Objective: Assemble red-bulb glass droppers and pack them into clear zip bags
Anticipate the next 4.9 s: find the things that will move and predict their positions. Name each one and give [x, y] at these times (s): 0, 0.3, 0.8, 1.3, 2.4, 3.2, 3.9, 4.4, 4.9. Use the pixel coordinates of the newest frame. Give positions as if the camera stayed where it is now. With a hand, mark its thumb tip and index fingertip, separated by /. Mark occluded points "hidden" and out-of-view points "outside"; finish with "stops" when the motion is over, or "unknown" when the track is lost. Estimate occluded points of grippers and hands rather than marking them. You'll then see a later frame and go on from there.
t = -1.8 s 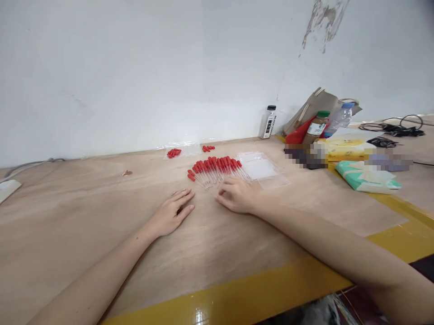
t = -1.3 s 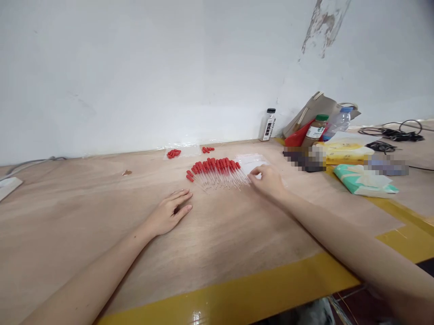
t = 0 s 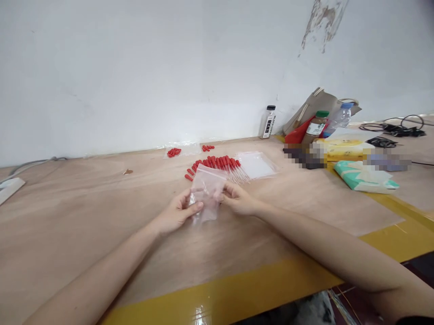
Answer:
clear zip bag: [207, 194] [192, 221] [192, 217] [198, 214] [205, 212] [209, 212] [209, 209] [211, 209] [209, 215]
red-bulb glass dropper: hidden hidden hidden [243, 174] [220, 207] [220, 210] [212, 217] stops
left hand: [204, 204]/[206, 188] [189, 214]/[189, 197] [207, 227]/[217, 211] [208, 220]/[210, 204] [216, 215]/[219, 201] [200, 232]/[208, 208] stops
right hand: [217, 193]/[221, 194] [227, 185]/[226, 185] [190, 180]/[185, 178] [243, 168]/[243, 167] [232, 208]/[228, 202] [235, 197]/[236, 197] [232, 215]/[233, 212] [231, 202]/[236, 197] [182, 177]/[189, 168]

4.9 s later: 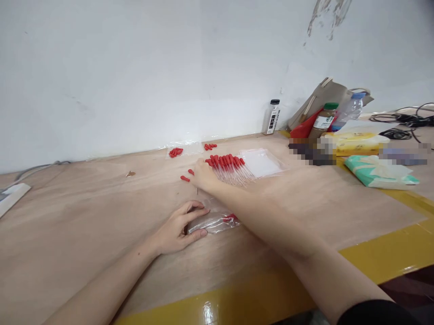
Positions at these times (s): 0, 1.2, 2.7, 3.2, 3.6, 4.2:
clear zip bag: [214, 218] [216, 209] [217, 210] stops
red-bulb glass dropper: [197, 182] [233, 199] [214, 212] stops
red-bulb glass dropper: [192, 183] [192, 183] [237, 164] [262, 179] [238, 195] [219, 208]
left hand: [204, 231]/[213, 212] [204, 227]/[210, 207] [205, 228]/[211, 207] [203, 225]/[209, 210] [203, 225]/[210, 209] [204, 225]/[209, 202]
right hand: [185, 178]/[191, 168] [245, 195]/[247, 192] [226, 157]/[227, 157] [265, 172]/[273, 167] [252, 186]/[253, 184] [242, 196]/[240, 199]

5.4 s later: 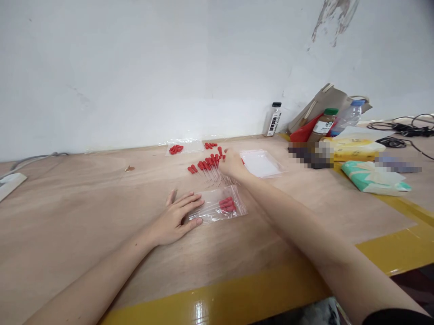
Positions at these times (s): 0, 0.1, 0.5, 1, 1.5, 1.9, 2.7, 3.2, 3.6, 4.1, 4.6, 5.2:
red-bulb glass dropper: [222, 162] [234, 164] [255, 178] [227, 194] [211, 201] stops
red-bulb glass dropper: hidden hidden hidden hidden hidden [239, 168] [262, 173] [257, 179] [250, 181] [245, 184] [229, 193] [211, 198]
left hand: [200, 221]/[205, 202] [200, 221]/[205, 202] [200, 220]/[205, 203] [200, 219]/[204, 193] [200, 220]/[206, 200] unknown
right hand: [224, 162]/[225, 154] [233, 162]/[236, 150] [255, 176]/[264, 168] [239, 193]/[238, 189] [240, 189]/[234, 190] [231, 167]/[235, 160] [259, 171]/[267, 154] [256, 175]/[265, 167] [252, 177]/[260, 173] [253, 180]/[256, 174] [238, 192]/[241, 188] [227, 191]/[233, 191]

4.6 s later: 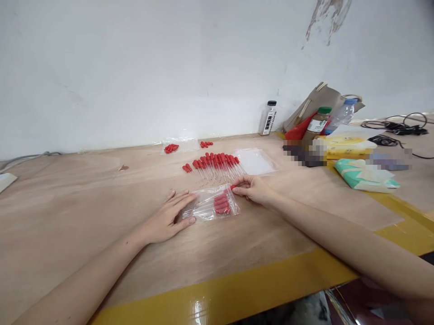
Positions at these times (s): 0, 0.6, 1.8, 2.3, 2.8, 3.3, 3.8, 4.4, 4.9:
clear zip bag: [210, 202] [208, 202] [158, 178] stops
clear zip bag: hidden [256, 161] [253, 161] [248, 154] [218, 208] [220, 206] [220, 205] [220, 203] [218, 203]
red-bulb glass dropper: [222, 191] [205, 197] hidden hidden hidden hidden hidden hidden hidden
right hand: [232, 191]/[235, 187] [221, 190]/[227, 189] [247, 164]/[256, 163] [250, 156]/[252, 157] [227, 215]/[222, 206] [224, 221]/[213, 206] [224, 221]/[214, 205] [227, 220]/[221, 188] [226, 211]/[222, 191]

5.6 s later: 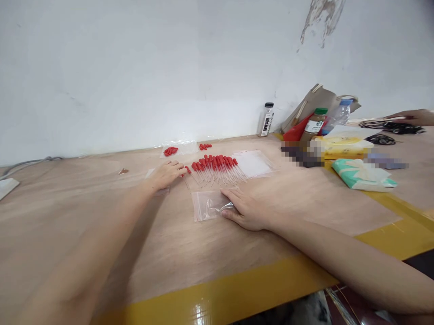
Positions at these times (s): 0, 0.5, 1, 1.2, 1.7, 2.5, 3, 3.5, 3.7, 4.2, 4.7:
red-bulb glass dropper: [190, 177] [177, 180] [181, 200] [201, 202] [220, 204] stops
red-bulb glass dropper: [194, 177] [194, 177] [194, 177] [194, 177] [194, 177] [193, 177] [174, 181] [177, 200] [190, 197] [205, 203] [213, 209]
left hand: [182, 174]/[185, 175] [166, 179]/[169, 180] [166, 202]/[172, 200] [187, 203]/[189, 202] [201, 204]/[195, 198] [186, 172]/[191, 171] [163, 177]/[165, 179] [162, 198]/[167, 199] [176, 199]/[178, 199] [194, 205]/[189, 198] [195, 212]/[190, 204]
right hand: [224, 213]/[220, 192] [225, 212]/[221, 190] [225, 211]/[221, 190] [224, 211]/[221, 189] [225, 212]/[220, 188] [229, 209]/[221, 197] [229, 210]/[221, 197] [229, 209]/[220, 197] [229, 209]/[220, 197] [228, 213]/[219, 200] [223, 220]/[215, 205]

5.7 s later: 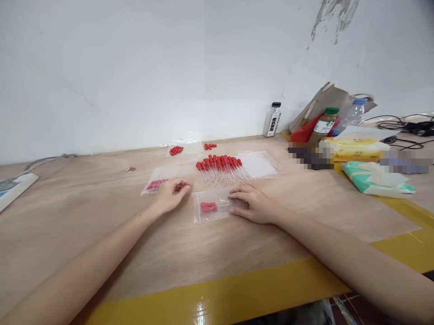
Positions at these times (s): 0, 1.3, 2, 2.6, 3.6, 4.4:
red-bulb glass dropper: hidden [170, 188] [205, 198] [218, 198] stops
red-bulb glass dropper: hidden [199, 175] [199, 175] [199, 175] [192, 171] [171, 189]
left hand: [191, 187]/[190, 186] [162, 181]/[160, 177] [196, 200]/[191, 197] [200, 205]/[204, 198] [193, 160]/[192, 158] [178, 189]/[158, 182]
right hand: [233, 211]/[228, 199] [231, 210]/[227, 197] [231, 210]/[227, 196] [238, 213]/[231, 187] [237, 214]/[230, 193] [237, 214]/[230, 194]

